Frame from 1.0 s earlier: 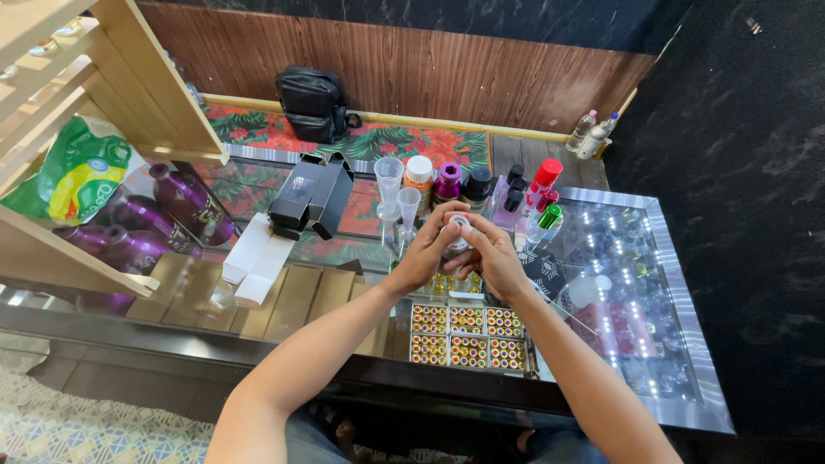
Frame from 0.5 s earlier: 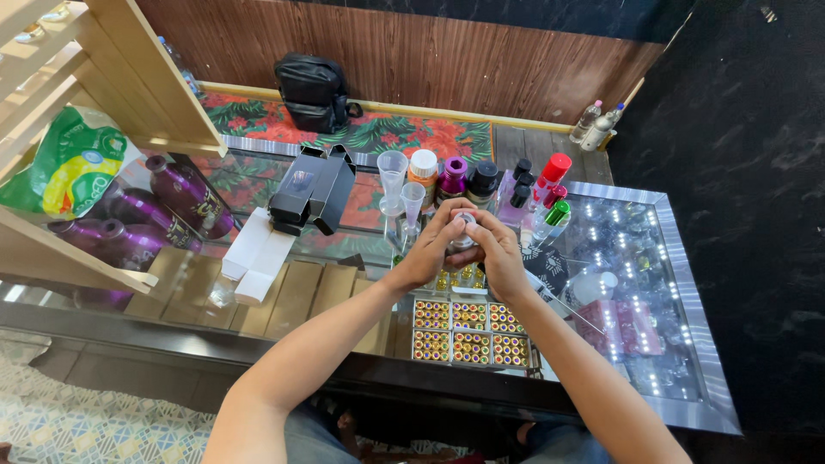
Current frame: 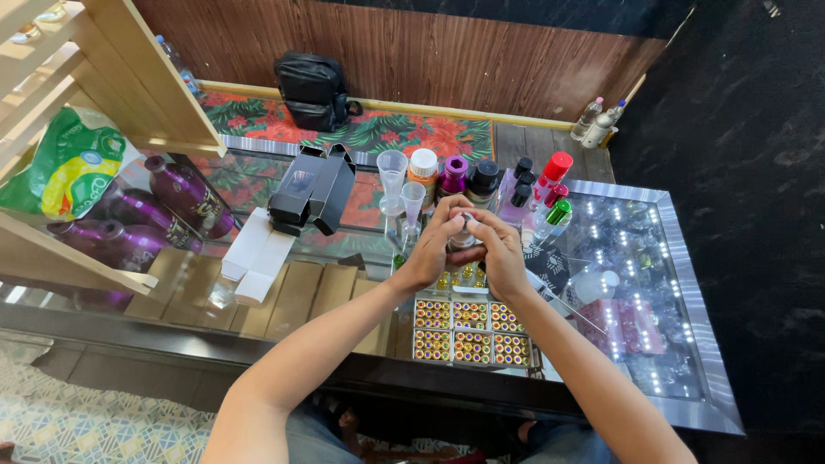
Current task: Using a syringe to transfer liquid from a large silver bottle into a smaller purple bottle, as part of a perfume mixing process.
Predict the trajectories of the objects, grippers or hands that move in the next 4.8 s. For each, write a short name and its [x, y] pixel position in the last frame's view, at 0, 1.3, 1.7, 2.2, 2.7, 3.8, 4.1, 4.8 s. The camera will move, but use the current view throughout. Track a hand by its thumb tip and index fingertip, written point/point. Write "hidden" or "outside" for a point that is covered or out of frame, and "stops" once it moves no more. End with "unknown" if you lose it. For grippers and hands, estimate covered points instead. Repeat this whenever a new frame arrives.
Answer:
white cap with pink sticker: hidden [490, 242] [495, 211] [474, 216] [464, 218] stops
left hand: [459, 217]/[472, 205] [482, 239]/[479, 217] [487, 251]/[476, 229] [489, 256]/[477, 229] [479, 253]/[473, 232] [477, 252]/[471, 233] [479, 256]/[472, 233] [481, 245]/[473, 232]
right hand: [470, 222]/[457, 209] [473, 240]/[483, 244] [493, 210]/[501, 200] [470, 228]/[482, 210] [462, 230]/[461, 213] [457, 238]/[476, 226] [469, 236]/[476, 224] [456, 235]/[474, 217]

